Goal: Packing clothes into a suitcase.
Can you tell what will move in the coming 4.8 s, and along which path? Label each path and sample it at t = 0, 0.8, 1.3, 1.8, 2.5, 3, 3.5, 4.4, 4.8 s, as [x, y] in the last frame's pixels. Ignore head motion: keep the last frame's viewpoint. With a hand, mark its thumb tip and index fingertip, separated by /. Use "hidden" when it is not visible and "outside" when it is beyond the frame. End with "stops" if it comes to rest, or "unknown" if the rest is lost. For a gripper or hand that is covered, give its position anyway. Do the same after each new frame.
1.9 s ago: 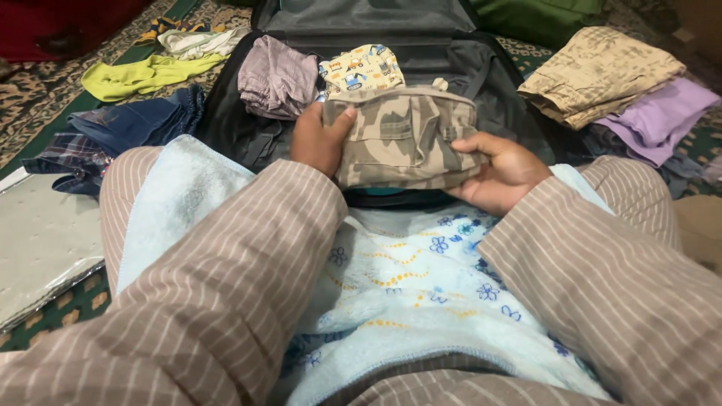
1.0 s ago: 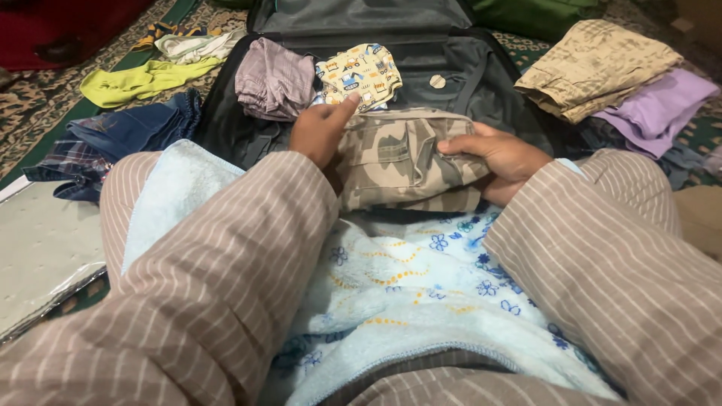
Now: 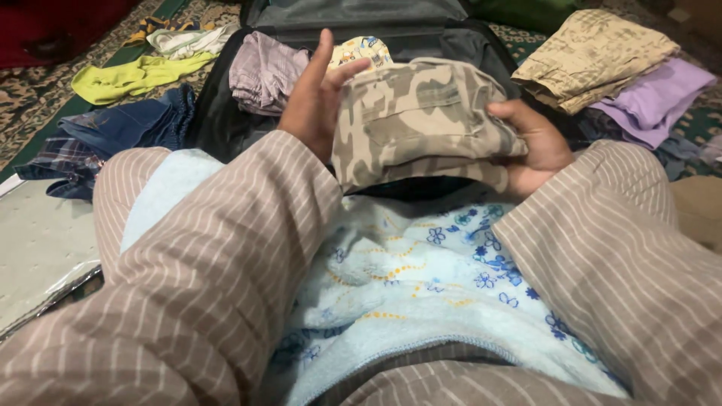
camouflage shorts: [424, 126] [405, 133] [417, 135] [441, 97] [659, 50] outside outside [692, 184] [692, 184]
left hand: [321, 36]/[375, 62] [351, 117]/[364, 120] [369, 145]/[369, 131] [376, 88]/[379, 94] [554, 36]/[557, 60] [627, 93]/[614, 97] [609, 127]/[608, 128] [554, 126]/[553, 130] [437, 125]/[439, 126]
right hand: [497, 107]/[457, 115] [465, 117]/[436, 117] [464, 136]/[456, 112] [492, 108]/[492, 81] [695, 100]/outside outside outside outside [487, 97]/[504, 88]

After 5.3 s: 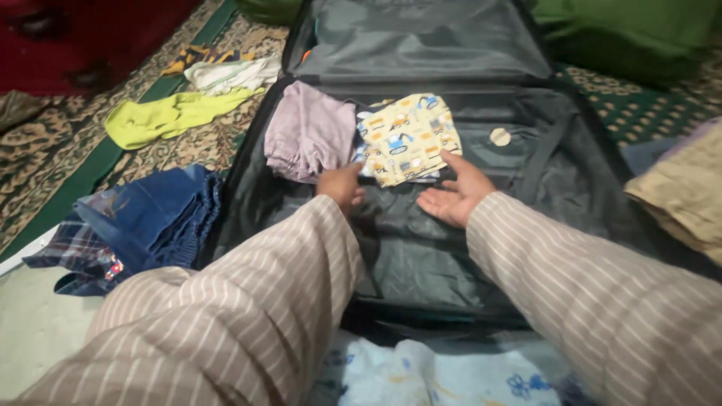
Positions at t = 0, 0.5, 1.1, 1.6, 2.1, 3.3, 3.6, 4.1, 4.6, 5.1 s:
dusty pink checked garment: [309, 133] [308, 132] [309, 125] [311, 128] [313, 133] [331, 235] [338, 245] [333, 275] [309, 323] [309, 323]
yellow truck-print shorts: [408, 138] [401, 134] [401, 125] [402, 133] [406, 140] [475, 246] [474, 269] [478, 313] [478, 317] [473, 295]
blue and white printed garment: [361, 152] [361, 152] [358, 152] [359, 157] [361, 162] [406, 239] [396, 255] [390, 254] hidden hidden
left hand: [360, 162]/[357, 171] [295, 150]/[314, 163] [296, 127]/[321, 135] [312, 137]/[328, 134] [318, 143]/[327, 142] [355, 203]/[366, 201] [351, 209]/[353, 221] [343, 192]/[324, 199] [427, 228]/[405, 221] [429, 241]/[403, 229]
right hand: [444, 153]/[439, 184] [425, 143]/[416, 162] [430, 116]/[410, 132] [418, 146]/[414, 148] [421, 157]/[415, 158] [483, 231]/[474, 230] [489, 257]/[497, 258] [497, 248]/[523, 227] [487, 245]/[517, 203] [486, 247]/[508, 228]

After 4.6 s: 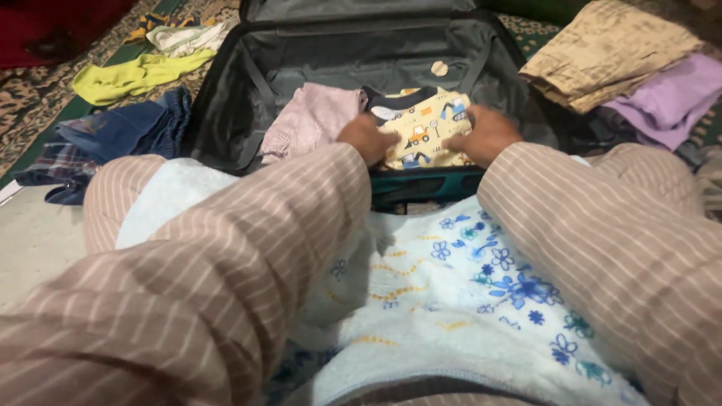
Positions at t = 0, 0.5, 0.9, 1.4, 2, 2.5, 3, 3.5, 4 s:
yellow truck-print shorts: [426, 135] [424, 131] [418, 148] [416, 136] [430, 116] [381, 104] [438, 101] [422, 120] [413, 125]
left hand: [396, 135]/[379, 137] [399, 150]/[378, 149] [374, 166]/[371, 162] [385, 160]/[364, 157] [386, 82]/[398, 99] [374, 90]/[378, 89] [384, 68]/[396, 91] [388, 82]/[402, 108] [377, 101]/[361, 72]
right hand: [445, 146]/[468, 114] [445, 150]/[463, 141] [443, 172]/[467, 155] [438, 151]/[461, 145] [462, 82]/[436, 90] [448, 74]/[448, 89] [461, 102]/[437, 85] [461, 93]/[433, 92] [444, 112]/[433, 105]

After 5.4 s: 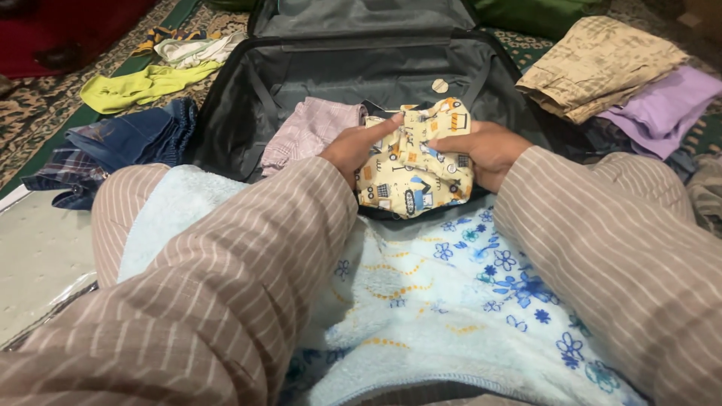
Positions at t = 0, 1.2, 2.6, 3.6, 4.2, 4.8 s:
yellow truck-print shorts: [415, 160] [385, 131] [401, 97] [374, 135] [383, 124] [400, 124]
left hand: [396, 119]/[402, 136] [376, 131]/[374, 134] [357, 96]/[383, 121] [361, 104]/[378, 108] [352, 100]/[372, 102] [373, 119]/[373, 93]
right hand: [434, 143]/[423, 139] [462, 120]/[468, 124] [404, 45]/[405, 50] [399, 124]/[400, 131] [403, 123]/[390, 116] [418, 114]/[406, 116]

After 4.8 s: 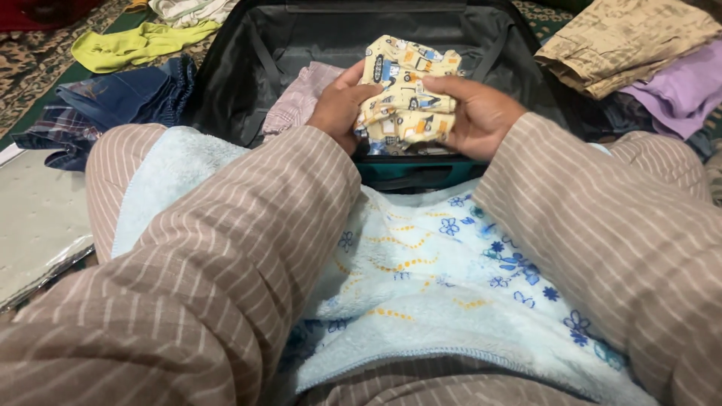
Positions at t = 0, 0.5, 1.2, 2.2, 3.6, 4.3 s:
yellow truck-print shorts: [406, 90] [416, 90] [271, 57] [129, 85] [153, 96] [153, 96]
yellow truck-print shirt with navy collar: [417, 147] [417, 147] [417, 147] hidden hidden [428, 133]
left hand: [378, 87]/[377, 59] [391, 76]/[402, 93] [256, 35]/[266, 42] [109, 89]/[103, 92] [149, 94]/[144, 93] [394, 106]/[394, 99]
right hand: [426, 80]/[413, 83] [434, 87]/[434, 78] [323, 65]/[309, 46] [200, 80]/[198, 72] [232, 120]/[225, 106] [453, 121]/[451, 108]

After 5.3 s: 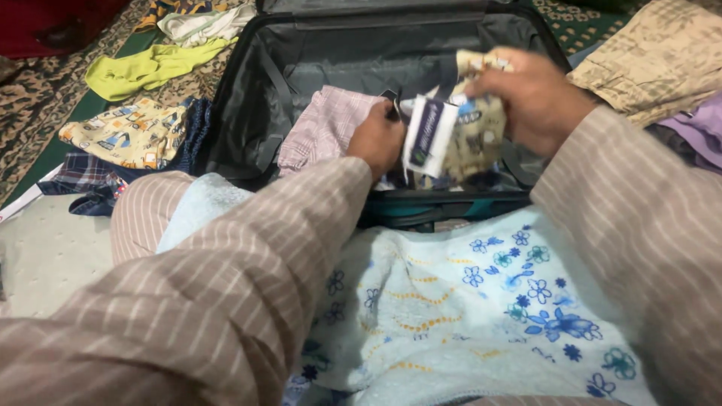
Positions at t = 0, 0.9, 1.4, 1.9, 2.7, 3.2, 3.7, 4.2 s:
yellow truck-print shirt with navy collar: [465, 126] [449, 140] [441, 144] [453, 135] [451, 136] [454, 92] [435, 120] [433, 116]
left hand: [402, 125]/[391, 106] [404, 80]/[384, 110] [398, 67]/[375, 98] [410, 118]/[389, 119] [377, 105]/[373, 101] [346, 32]/[347, 47] [342, 58]/[342, 58] [342, 56]/[340, 51]
right hand: [470, 87]/[466, 75] [493, 106]/[474, 106] [493, 99]/[488, 100] [517, 84]/[512, 87] [517, 88]/[511, 92] [556, 27]/[530, 36] [527, 76]/[524, 76] [541, 58]/[546, 56]

